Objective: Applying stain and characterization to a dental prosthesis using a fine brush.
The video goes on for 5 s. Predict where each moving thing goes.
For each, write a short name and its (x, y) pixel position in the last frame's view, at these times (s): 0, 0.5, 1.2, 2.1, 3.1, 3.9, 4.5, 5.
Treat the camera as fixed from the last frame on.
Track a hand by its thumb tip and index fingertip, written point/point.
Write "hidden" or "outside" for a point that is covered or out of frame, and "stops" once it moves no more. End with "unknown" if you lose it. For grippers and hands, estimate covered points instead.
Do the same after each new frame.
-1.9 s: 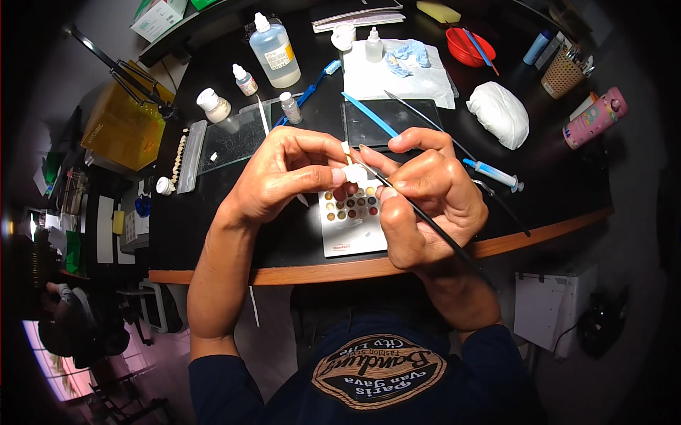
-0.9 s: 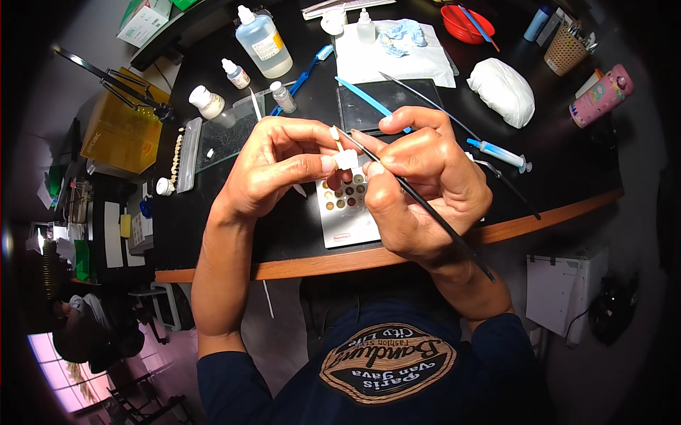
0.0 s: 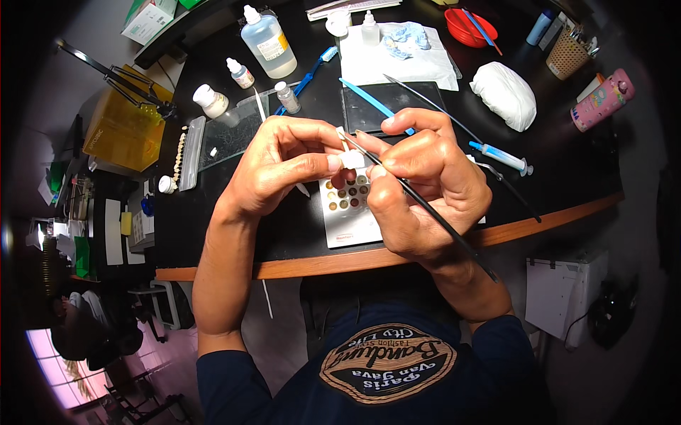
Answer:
dental crown on a peg with white base: (351, 157) (351, 161) (350, 161) (352, 160) (352, 164) (350, 169) (352, 170) (333, 148)
fine black-handled brush: (419, 199) (425, 203) (424, 203) (429, 208) (427, 210) (420, 218) (419, 224) (556, 194)
left hand: (331, 163)/(352, 148) (333, 167)/(352, 156) (337, 163)/(355, 152) (338, 162)/(356, 152) (343, 168)/(363, 147) (345, 175)/(356, 148) (345, 177)/(358, 148) (322, 160)/(341, 128)
right hand: (380, 169)/(388, 169) (384, 174)/(402, 176) (382, 173)/(400, 179) (390, 176)/(401, 173) (386, 179)/(405, 185) (385, 186)/(400, 186) (383, 191)/(394, 192) (552, 144)/(526, 133)

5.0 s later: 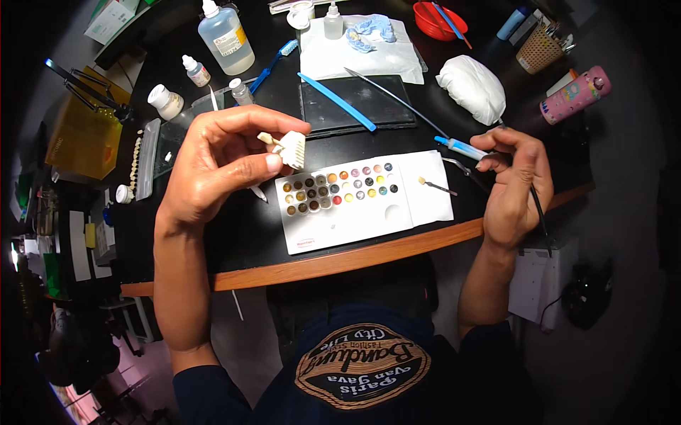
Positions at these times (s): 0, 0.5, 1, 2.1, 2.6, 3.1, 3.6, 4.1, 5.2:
dental crown on a peg with white base: (288, 148) (207, 105) (138, 118) (148, 102) (158, 103) (160, 106) (171, 112) (164, 116) (246, 133)
fine black-handled brush: (531, 189) (486, 164) (331, 116) (309, 92) (292, 75) (279, 63) (268, 54) (275, 51) (446, 78)
metal scalpel: (222, 91) (222, 91) (222, 91) hidden hidden hidden hidden hidden (408, 42)
left hand: (276, 163)/(297, 126) (187, 116)/(216, 89) (118, 135)/(151, 104) (129, 121)/(159, 96) (142, 117)/(165, 100) (147, 116)/(167, 103) (153, 129)/(180, 99) (149, 128)/(169, 113) (234, 143)/(255, 117)
right hand: (526, 138)/(498, 126) (450, 127)/(456, 120) (275, 99)/(288, 94) (284, 110)/(285, 84) (256, 77)/(266, 64) (263, 77)/(272, 63) (260, 81)/(271, 63) (263, 71)/(271, 59) (377, 36)/(363, 25)

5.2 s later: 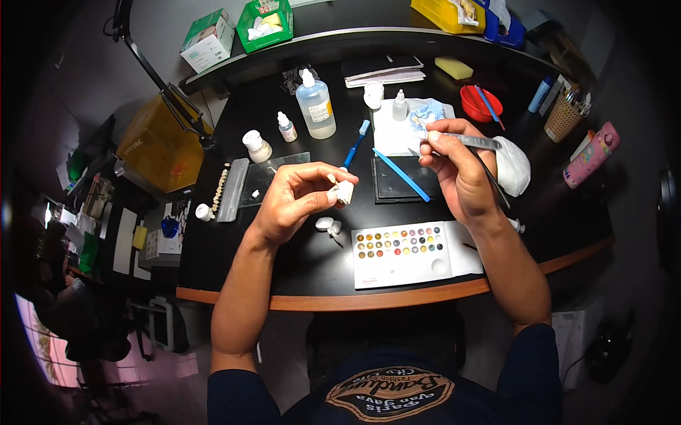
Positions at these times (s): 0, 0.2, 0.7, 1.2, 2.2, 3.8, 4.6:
dental crown on a peg with white base: (343, 190) (346, 187) (351, 197) (357, 200) stops
fine black-handled brush: (481, 165) (476, 188) (446, 216) (443, 219) stops
metal scalpel: (458, 139) (443, 160) (419, 215) (417, 219) stops
left hand: (335, 196)/(350, 180) (341, 196)/(357, 175) (347, 201)/(361, 177) (351, 206)/(366, 182) stops
right hand: (438, 133)/(429, 123) (433, 154)/(424, 148) (409, 211)/(403, 199) (403, 213)/(403, 207) stops

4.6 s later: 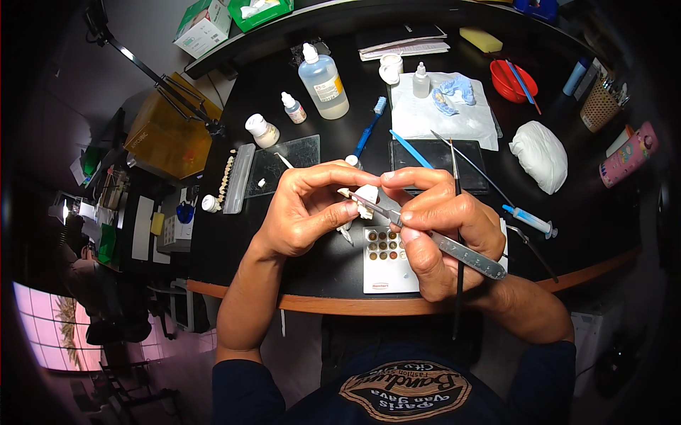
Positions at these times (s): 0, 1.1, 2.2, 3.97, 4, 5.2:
dental crown on a peg with white base: (364, 199) (313, 144) (343, 170) (373, 212) (372, 211) (377, 222)
fine black-handled brush: (461, 239) (417, 193) (515, 299) (441, 273) (440, 272) (426, 278)
metal scalpel: (430, 234) (385, 181) (372, 178) stops
left hand: (356, 207)/(374, 179) (300, 152)/(317, 131) (330, 178)/(348, 156) (363, 216)/(383, 191) (364, 217)/(384, 193) (367, 227)/(389, 204)
right hand: (415, 225)/(412, 219) (383, 188)/(386, 172) (501, 273)/(486, 269) (413, 253)/(419, 244) (412, 252)/(419, 244) (398, 253)/(405, 254)

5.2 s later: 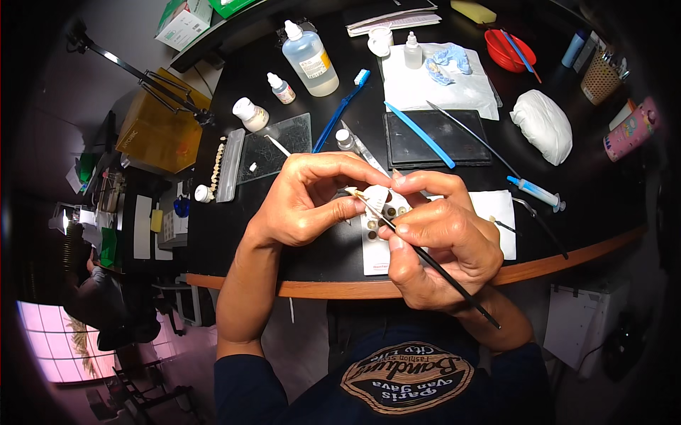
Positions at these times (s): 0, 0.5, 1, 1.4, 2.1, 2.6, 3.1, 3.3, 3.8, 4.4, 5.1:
dental crown on a peg with white base: (372, 199) (372, 199) (373, 199) (374, 198) (374, 198) (373, 199) (374, 213) (374, 215) (374, 216) (375, 216) (381, 214)
fine black-handled brush: (428, 257) (429, 256) (433, 260) (428, 256) (424, 256) (425, 256) (444, 235) (451, 233) stops
left hand: (362, 206)/(383, 179) (362, 205)/(384, 179) (364, 206)/(383, 179) (366, 207)/(384, 179) (364, 207)/(384, 177) (364, 206)/(385, 178) (364, 220)/(386, 194) (362, 223)/(387, 198) (362, 223)/(387, 199) (364, 222)/(390, 200) (366, 225)/(384, 205)
right hand: (397, 231)/(403, 232) (398, 231)/(405, 229) (407, 232)/(409, 229) (403, 228)/(404, 225) (391, 231)/(395, 227) (401, 228)/(401, 226) (411, 225)/(420, 214) (421, 219)/(428, 211) (419, 218)/(429, 213) (422, 219)/(430, 214) (435, 217)/(437, 210)

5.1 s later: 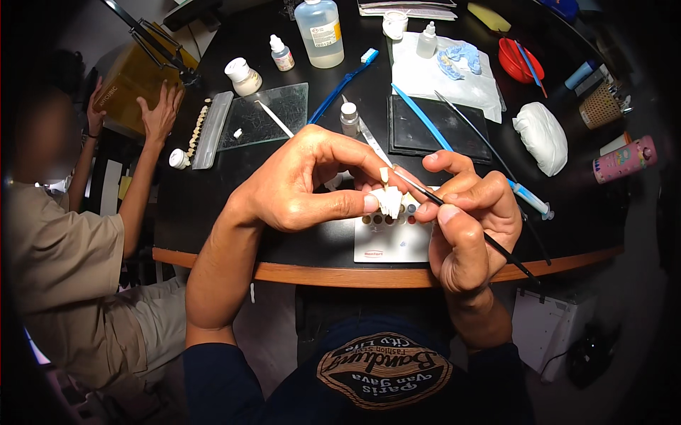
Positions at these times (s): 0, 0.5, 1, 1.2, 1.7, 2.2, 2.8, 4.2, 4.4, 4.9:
dental crown on a peg with white base: (388, 198) (389, 198) (398, 185) stops
fine black-handled brush: (468, 224) (470, 226) (458, 234) (449, 232) stops
left hand: (373, 208)/(391, 188) (375, 210)/(396, 185) (383, 199)/(383, 178) (386, 197)/(380, 184) (389, 196)/(378, 191) stops
right hand: (451, 207)/(455, 201) (455, 210)/(460, 202) (439, 215)/(453, 210) (426, 213)/(443, 206) (425, 208)/(440, 208) (429, 211)/(442, 210) (433, 209)/(436, 208) (427, 212)/(438, 210) (437, 214)/(442, 211) (435, 211)/(438, 207)

